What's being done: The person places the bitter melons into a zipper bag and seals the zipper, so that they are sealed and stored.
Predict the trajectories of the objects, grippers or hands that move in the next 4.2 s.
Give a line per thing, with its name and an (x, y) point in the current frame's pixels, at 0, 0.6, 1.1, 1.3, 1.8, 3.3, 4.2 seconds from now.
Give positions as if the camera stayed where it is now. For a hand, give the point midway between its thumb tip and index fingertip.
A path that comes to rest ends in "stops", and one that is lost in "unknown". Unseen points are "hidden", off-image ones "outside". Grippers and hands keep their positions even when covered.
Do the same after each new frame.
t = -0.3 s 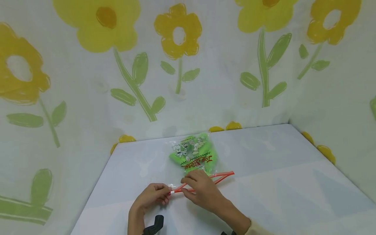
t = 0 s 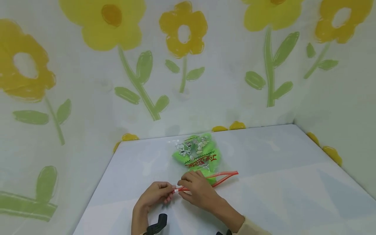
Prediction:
right hand: (177, 191) (175, 190) (176, 188) (177, 188) (181, 187) (188, 185) (194, 185)

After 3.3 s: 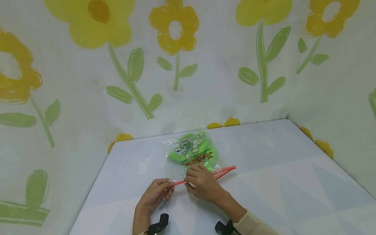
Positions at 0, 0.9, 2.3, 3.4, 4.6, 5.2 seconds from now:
right hand: (184, 184) (190, 183) (206, 180) (216, 177) (224, 175) (227, 174)

